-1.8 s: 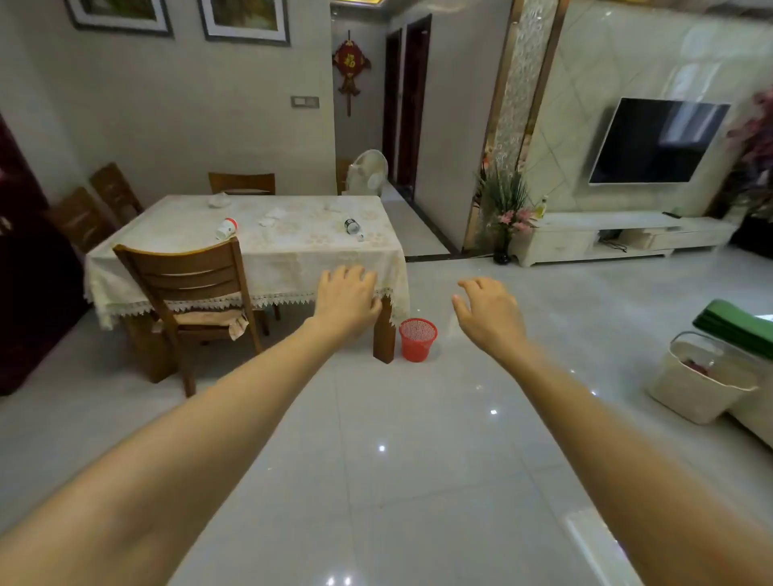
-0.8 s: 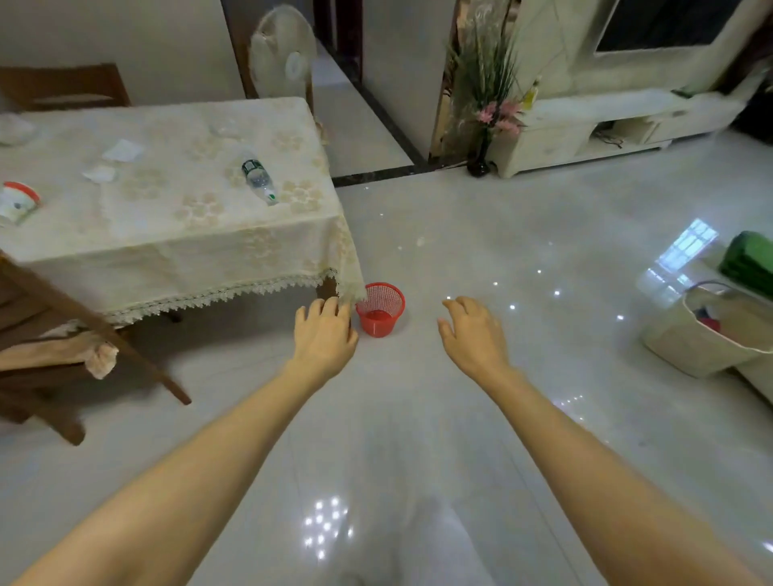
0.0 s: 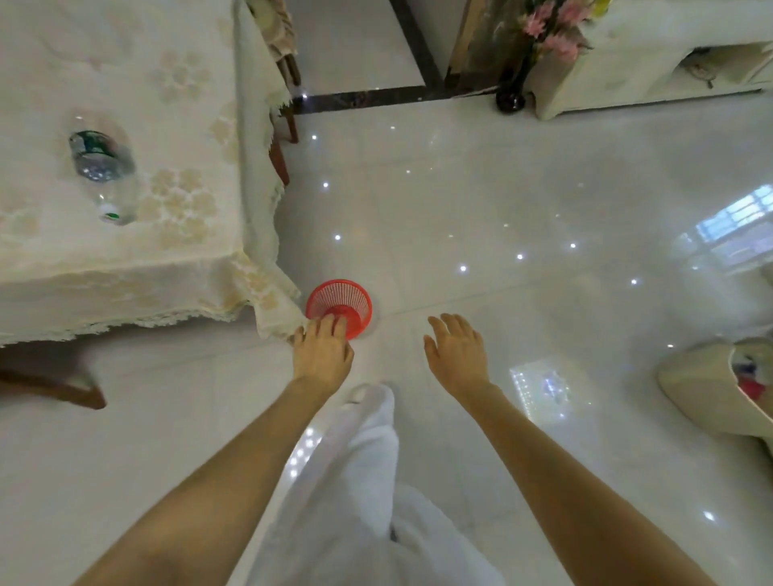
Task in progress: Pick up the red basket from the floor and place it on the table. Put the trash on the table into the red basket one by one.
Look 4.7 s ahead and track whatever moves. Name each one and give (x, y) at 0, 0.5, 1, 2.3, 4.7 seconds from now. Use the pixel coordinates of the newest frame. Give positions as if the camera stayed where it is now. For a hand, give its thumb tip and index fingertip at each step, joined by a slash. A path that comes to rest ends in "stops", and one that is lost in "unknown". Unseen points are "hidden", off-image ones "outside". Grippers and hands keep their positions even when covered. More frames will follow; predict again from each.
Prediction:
red plastic basket: (339, 307) (339, 307) (339, 307) (409, 158) outside
left hand: (340, 359)/(336, 334) (342, 306)/(331, 293) (322, 325)/(303, 324) (378, 175)/(345, 136) outside
right hand: (429, 343)/(435, 325) (387, 288)/(387, 277) (356, 300)/(366, 284) (463, 145)/(455, 131) (96, 24)/(99, 29)

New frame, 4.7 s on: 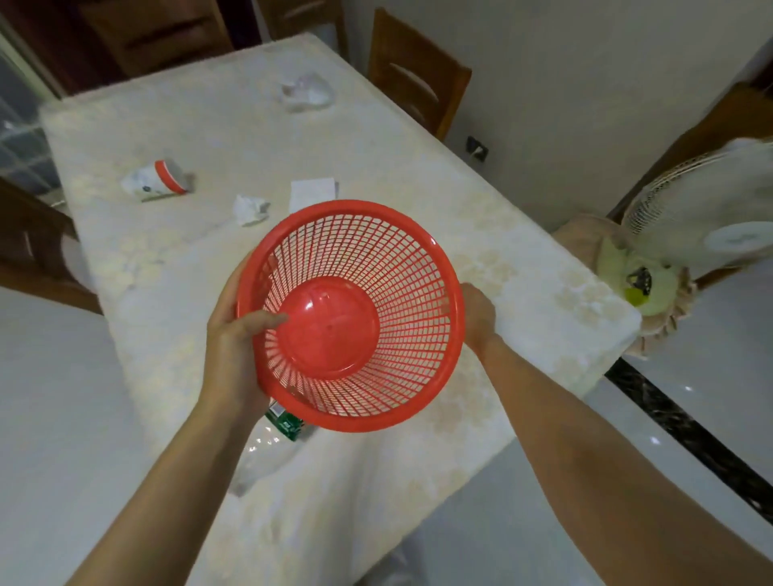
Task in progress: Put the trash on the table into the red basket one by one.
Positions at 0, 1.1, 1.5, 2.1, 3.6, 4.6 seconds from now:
red plastic basket: (349, 317) (490, 409) (311, 409) outside (122, 243) (92, 68)
clear plastic bag: hidden (512, 392) (320, 414) outside (105, 262) (111, 64)
plastic bottle with green label: (273, 437) (273, 437) (273, 437) (273, 437) (105, 244) (83, 85)
left hand: (290, 316)/(272, 251) (421, 392)/(417, 309) (222, 414)/(230, 319) outside (96, 204)/(136, 158) (62, 59)/(73, 16)
right hand: (445, 297)/(447, 294) (610, 364)/(615, 345) (417, 430)/(440, 375) (206, 436)/(268, 408) (121, 306)/(134, 226) (280, 192)/(311, 180)

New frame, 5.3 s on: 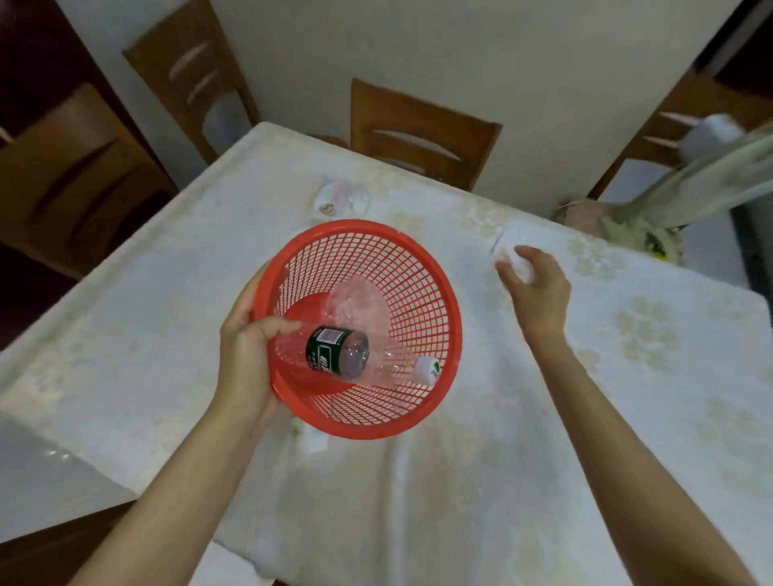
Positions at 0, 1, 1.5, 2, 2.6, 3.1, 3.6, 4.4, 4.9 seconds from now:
red plastic basket: (356, 329) outside (121, 377) (179, 348) (39, 360) outside (22, 285) (55, 261) outside
clear plastic bag: (358, 304) outside (132, 339) (196, 315) (53, 334) outside (39, 273) (68, 238) hidden
plastic bottle with green label: (353, 356) outside (89, 428) (160, 387) outside outside outside (28, 295) outside
flat white tissue: (513, 251) outside (116, 375) (172, 347) (43, 355) outside (26, 263) (62, 241) outside
crumpled white tissue: hidden hidden (410, 379) (439, 370) (177, 328) outside (70, 306) (112, 288) (12, 199)
paper cup with red rim: (309, 437) (309, 437) (309, 437) (309, 437) (309, 437) (309, 437) (311, 397) (79, 223) outside
left hand: (298, 330)/(292, 265) outside (65, 359)/(72, 298) (136, 326)/(142, 289) (2, 324)/(24, 260) outside outside/(16, 207) (49, 231)/(72, 187) outside
right hand: (503, 260)/(516, 250) (25, 482)/(81, 427) (370, 401)/(406, 384) (416, 376)/(430, 364) (42, 348)/(71, 335) outside (282, 405)/(336, 405) (55, 246)/(115, 228) outside

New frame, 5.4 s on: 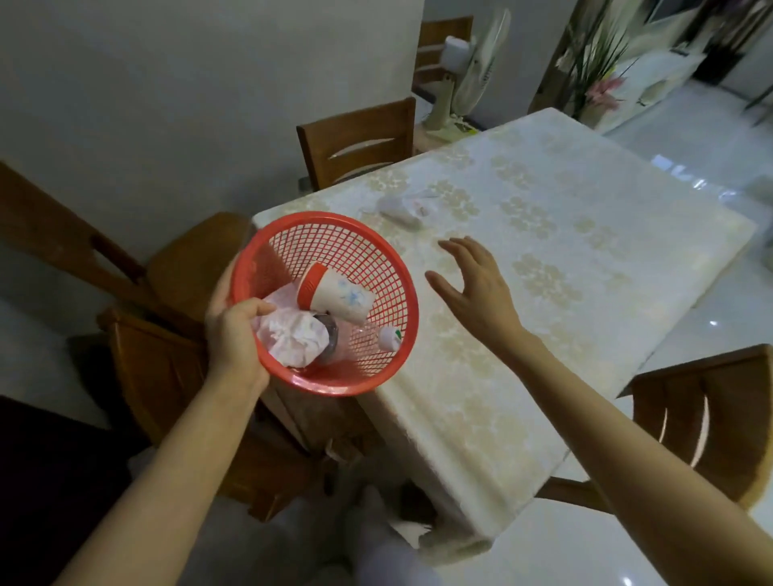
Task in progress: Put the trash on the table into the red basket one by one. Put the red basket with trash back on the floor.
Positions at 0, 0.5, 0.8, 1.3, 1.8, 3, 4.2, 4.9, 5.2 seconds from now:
red plastic basket: (324, 303) (332, 210) (338, 196) (337, 210) (351, 217) (554, 490) outside outside outside
plastic bottle with green label: (351, 337) (354, 229) (358, 211) (357, 223) (372, 237) (593, 559) outside outside outside
flat white tissue: (280, 302) (293, 200) (303, 187) (304, 201) (309, 205) hidden hidden hidden hidden
crumpled white tissue: (295, 337) (311, 230) (319, 212) (320, 224) (325, 234) hidden hidden hidden hidden
paper cup with red rim: (335, 294) (334, 214) (338, 203) (337, 217) (354, 222) hidden hidden hidden hidden
crumpled whitish plastic bag: (408, 208) (408, 208) (408, 208) (401, 196) (377, 152) (539, 460) outside outside outside
left hand: (273, 313)/(255, 252) (295, 212)/(283, 173) (306, 200)/(294, 162) (304, 209)/(289, 177) (310, 206)/(294, 177) (469, 474)/(471, 400) outside outside outside
right hand: (427, 272)/(442, 243) (409, 205)/(418, 190) (400, 212)/(409, 192) (415, 198)/(420, 188) (397, 158)/(398, 151) (674, 552)/(673, 498) outside outside outside

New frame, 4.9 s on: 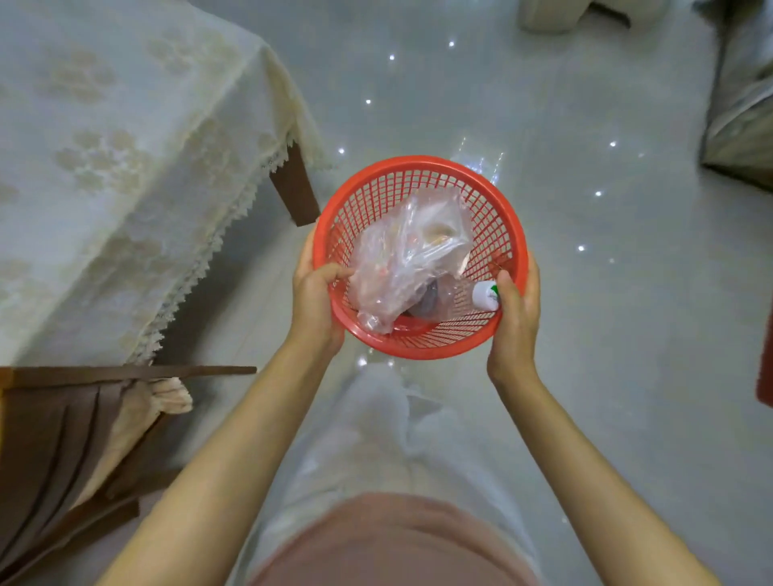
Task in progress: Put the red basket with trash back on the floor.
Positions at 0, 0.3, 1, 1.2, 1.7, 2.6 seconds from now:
red plastic basket: (420, 257) (431, 129) outside outside (281, 3) (296, 135)
plastic bottle with green label: (453, 296) (464, 158) outside outside outside (308, 126)
crumpled whitish plastic bag: (408, 255) (421, 128) outside outside (277, 6) (294, 135)
left hand: (354, 277)/(340, 221) (379, 151)/(357, 112) outside outside (281, 24)/(256, 31) (297, 143)/(291, 162)
right hand: (500, 271)/(512, 244) (501, 127)/(505, 108) outside outside outside (302, 111)/(298, 113)

